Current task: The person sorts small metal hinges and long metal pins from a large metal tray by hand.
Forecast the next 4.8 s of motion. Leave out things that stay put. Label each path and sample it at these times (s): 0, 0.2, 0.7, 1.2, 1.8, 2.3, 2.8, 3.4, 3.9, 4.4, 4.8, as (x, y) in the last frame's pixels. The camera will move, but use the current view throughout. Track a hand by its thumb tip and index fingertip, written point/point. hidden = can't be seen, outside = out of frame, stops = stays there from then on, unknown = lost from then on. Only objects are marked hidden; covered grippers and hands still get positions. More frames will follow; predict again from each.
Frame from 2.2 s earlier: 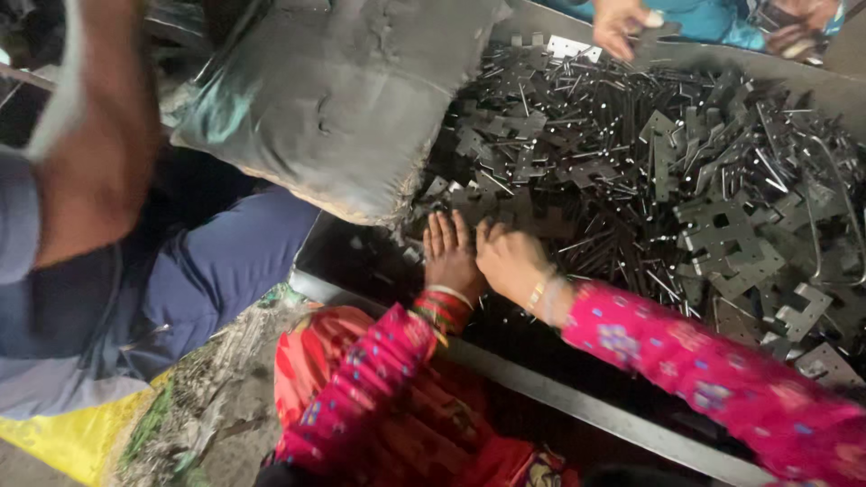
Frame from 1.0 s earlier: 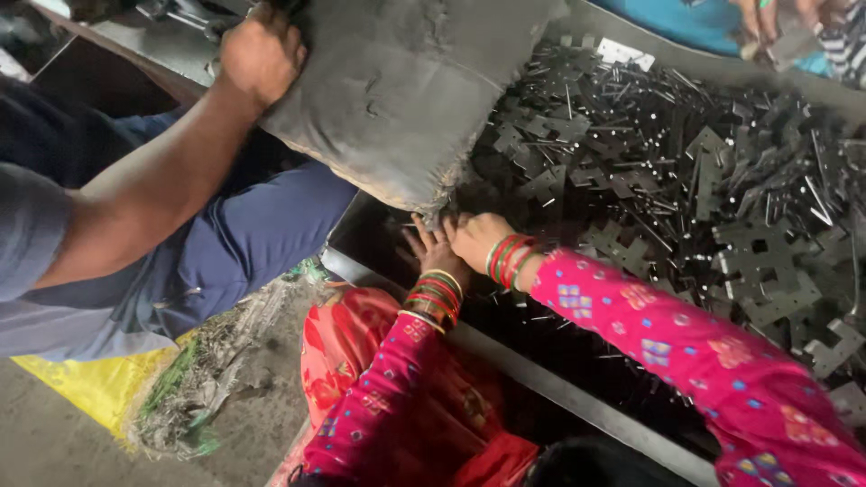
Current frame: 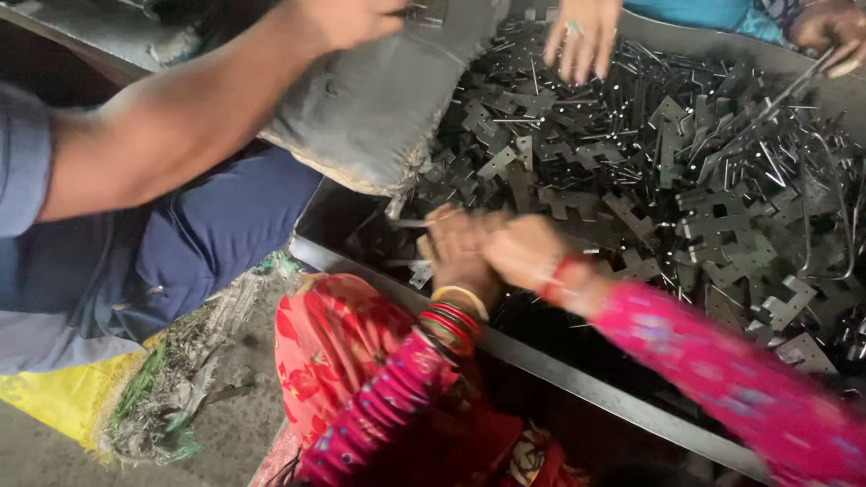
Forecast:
U-shaped bent metal rod: (417, 243) (431, 247) (468, 257) (562, 282) (644, 300) (694, 319) (624, 314) (778, 408) (768, 376) (757, 340) (736, 317)
left hand: (482, 266)/(461, 210) (468, 251)/(431, 206) (557, 295)/(532, 248) (650, 353)/(654, 292) (593, 300)/(585, 239) (548, 287)/(548, 261) (593, 330)/(619, 326) (701, 385)/(750, 370) (730, 386)/(802, 392) (688, 298)/(778, 317) (651, 273)/(734, 287)
right hand: (507, 262)/(508, 264) (451, 231)/(436, 208) (578, 282)/(568, 254) (697, 359)/(686, 317) (663, 362)/(695, 325) (663, 393)/(653, 388) (768, 421)/(807, 434) outside outside outside outside

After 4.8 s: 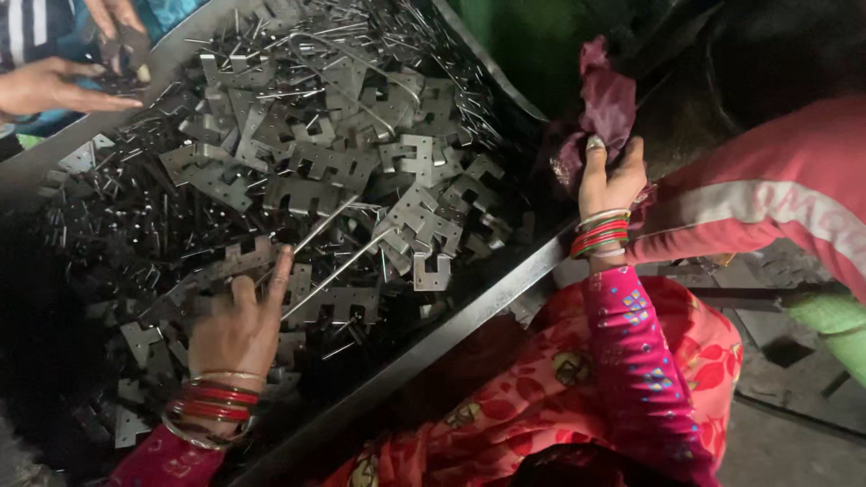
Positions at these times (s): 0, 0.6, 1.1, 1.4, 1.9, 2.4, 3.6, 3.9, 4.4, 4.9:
U-shaped bent metal rod: (314, 264) (264, 225) (468, 247) (326, 284) (453, 254) (362, 311) (423, 221) (441, 239) stops
maroon cloth rag: (598, 115) (597, 111) (600, 109) (597, 108) (582, 112) (585, 114) (622, 174) (575, 180) (488, 217) (488, 217)
notched steel hinge leaf: hidden hidden hidden hidden hidden hidden hidden hidden (367, 304) (415, 265)
left hand: (248, 314)/(285, 254) (221, 290)/(223, 222) (415, 260)/(448, 220) (248, 316)/(296, 261) (412, 266)/(423, 228) (282, 327)/(335, 288) (425, 285)/(382, 250) (444, 345)/(426, 306) (194, 379)/(181, 366) (280, 342)/(271, 327)
right hand: (596, 143)/(614, 147) (591, 139)/(610, 152) (592, 137)/(614, 147) (587, 132)/(613, 135) (575, 136)/(611, 133) (577, 140)/(604, 150) (539, 155)/(564, 128) (540, 155)/(552, 139) (387, 335)/(377, 303) (425, 250)/(403, 233)

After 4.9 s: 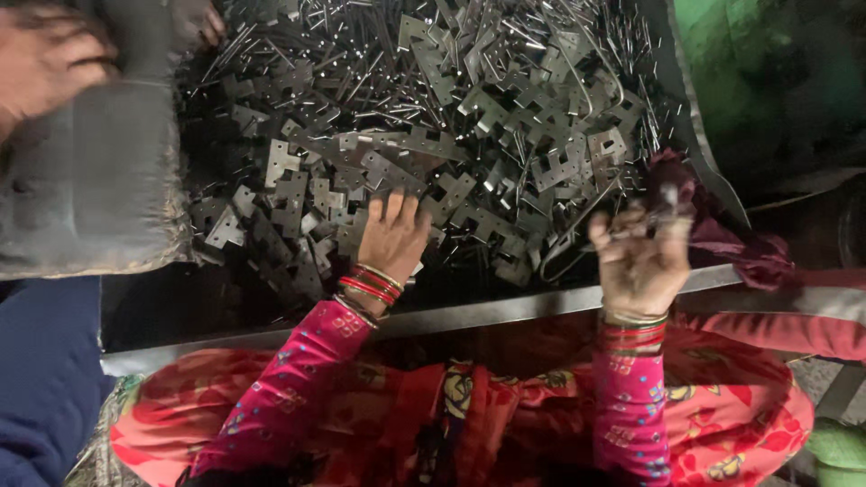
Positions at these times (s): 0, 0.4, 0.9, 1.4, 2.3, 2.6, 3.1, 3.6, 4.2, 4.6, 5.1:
notched steel hinge leaf: hidden (438, 185) (412, 192) (298, 152) (80, 167) (80, 167) (80, 167) hidden hidden hidden hidden
notched steel hinge leaf: (649, 227) (472, 266) (560, 240) hidden hidden hidden hidden hidden hidden hidden hidden
notched steel hinge leaf: hidden hidden hidden hidden hidden (376, 233) (398, 193) (69, 122) hidden hidden hidden
notched steel hinge leaf: hidden hidden hidden hidden hidden hidden hidden hidden (585, 199) (632, 236) (488, 240)
left hand: (419, 232)/(421, 215) (406, 207)/(407, 187) (399, 199)/(398, 185) (295, 207)/(279, 167) (410, 280)/(399, 258) (383, 224)/(385, 193) (397, 211)/(397, 184) (118, 178)/(103, 166) (386, 248)/(383, 248) (408, 257)/(408, 237) (418, 254)/(416, 235)
right hand: (677, 219)/(656, 197) (478, 263)/(479, 247) (557, 222)/(546, 220) (474, 256)/(484, 221) (529, 230)/(516, 219) (439, 255)/(449, 240) (518, 221)/(502, 217) (527, 196)/(536, 167) (566, 201)/(583, 191) (686, 212)/(654, 192) (496, 258)/(497, 232)

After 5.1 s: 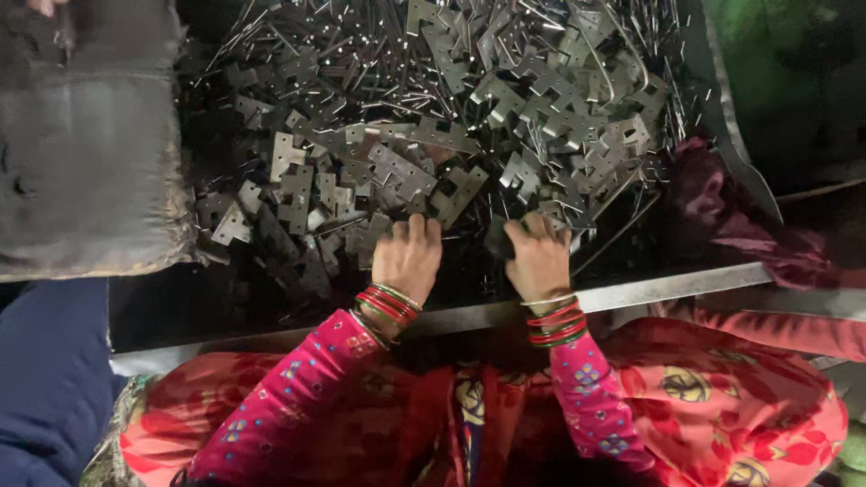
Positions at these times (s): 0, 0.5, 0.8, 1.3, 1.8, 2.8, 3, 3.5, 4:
notched steel hinge leaf: (402, 176) (396, 170) (411, 184) (403, 180) (402, 170) (121, 158) (53, 155) stops
notched steel hinge leaf: (501, 237) (510, 232) (505, 237) (498, 234) (598, 213) hidden hidden hidden hidden
notched steel hinge leaf: hidden hidden hidden hidden hidden hidden hidden (407, 195) (376, 159)
notched steel hinge leaf: hidden hidden hidden hidden hidden hidden (531, 245) (520, 236) (535, 218)
left hand: (428, 251)/(425, 232) (348, 193)/(356, 176) (376, 215)/(396, 175) (384, 200)/(395, 164) (385, 190)/(391, 160) unknown
right hand: (509, 256)/(511, 229) (512, 247)/(518, 226) (511, 255)/(509, 227) (517, 254)/(506, 224) (570, 210)/(571, 201) (524, 278)/(535, 256) (568, 244)/(567, 230) (497, 235)/(508, 234) (504, 228)/(504, 219)

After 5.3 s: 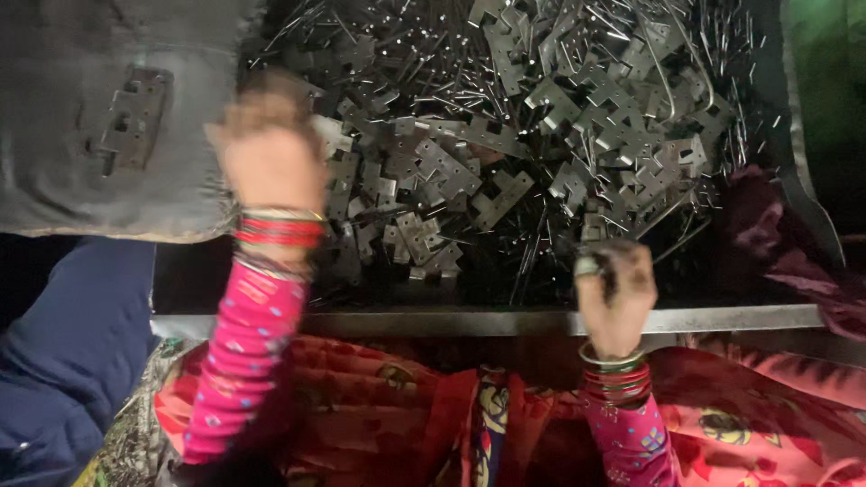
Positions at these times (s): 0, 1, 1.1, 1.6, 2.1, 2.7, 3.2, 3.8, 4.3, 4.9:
notched steel hinge leaf: hidden (422, 122) (395, 105) (509, 234) (97, 111) (113, 93) hidden hidden hidden hidden
notched steel hinge leaf: hidden hidden hidden hidden hidden hidden hidden (497, 195) (427, 147) (117, 119)
notched steel hinge leaf: hidden hidden hidden hidden hidden (712, 239) (506, 241) (580, 240) hidden hidden
left hand: (317, 151)/(282, 125) (393, 146)/(379, 110) (384, 135)/(366, 95) (499, 249)/(501, 216) (138, 123)/(94, 120) (440, 232)/(438, 223) (428, 227)/(430, 210) (487, 223)/(482, 199) (405, 170)/(404, 139) (237, 109)/(196, 97)
right hand: (579, 271)/(591, 254) (484, 243)/(490, 224) (522, 228)/(528, 219) (531, 239)/(518, 220) (548, 189)/(576, 175) (693, 234)/(679, 210) (522, 256)/(514, 226) (589, 225)/(571, 218) (594, 223)/(622, 208) (665, 215)/(653, 205)

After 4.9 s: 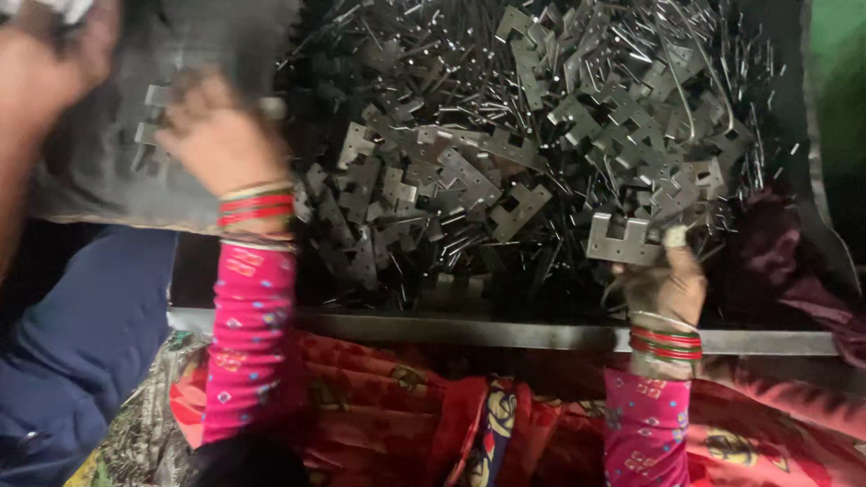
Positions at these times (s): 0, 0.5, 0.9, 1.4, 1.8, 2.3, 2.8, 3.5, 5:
notched steel hinge leaf: (467, 180) (467, 180) (464, 183) (480, 166) (518, 212) (170, 95) (178, 108) (178, 108) hidden
notched steel hinge leaf: (622, 239) (615, 235) (488, 228) (639, 239) hidden hidden hidden hidden hidden
notched steel hinge leaf: hidden hidden hidden hidden hidden hidden (671, 235) (541, 254) hidden
notched steel hinge leaf: hidden hidden hidden hidden hidden hidden hidden (478, 172) (198, 100)
left hand: (269, 114)/(231, 101) (447, 207)/(446, 190) (444, 220)/(443, 196) (434, 183)/(453, 154) (506, 245)/(502, 203) (173, 116)/(166, 85) (451, 201)/(471, 167) (473, 175)/(462, 154) (207, 111)/(168, 79)
right hand: (683, 235)/(671, 224) (658, 238)/(644, 245) (497, 251)/(505, 230) (670, 219)/(644, 220) (537, 223)/(518, 209) (604, 245)/(633, 232) (676, 245)/(680, 232) (556, 268)/(553, 250) (660, 204)/(654, 198)

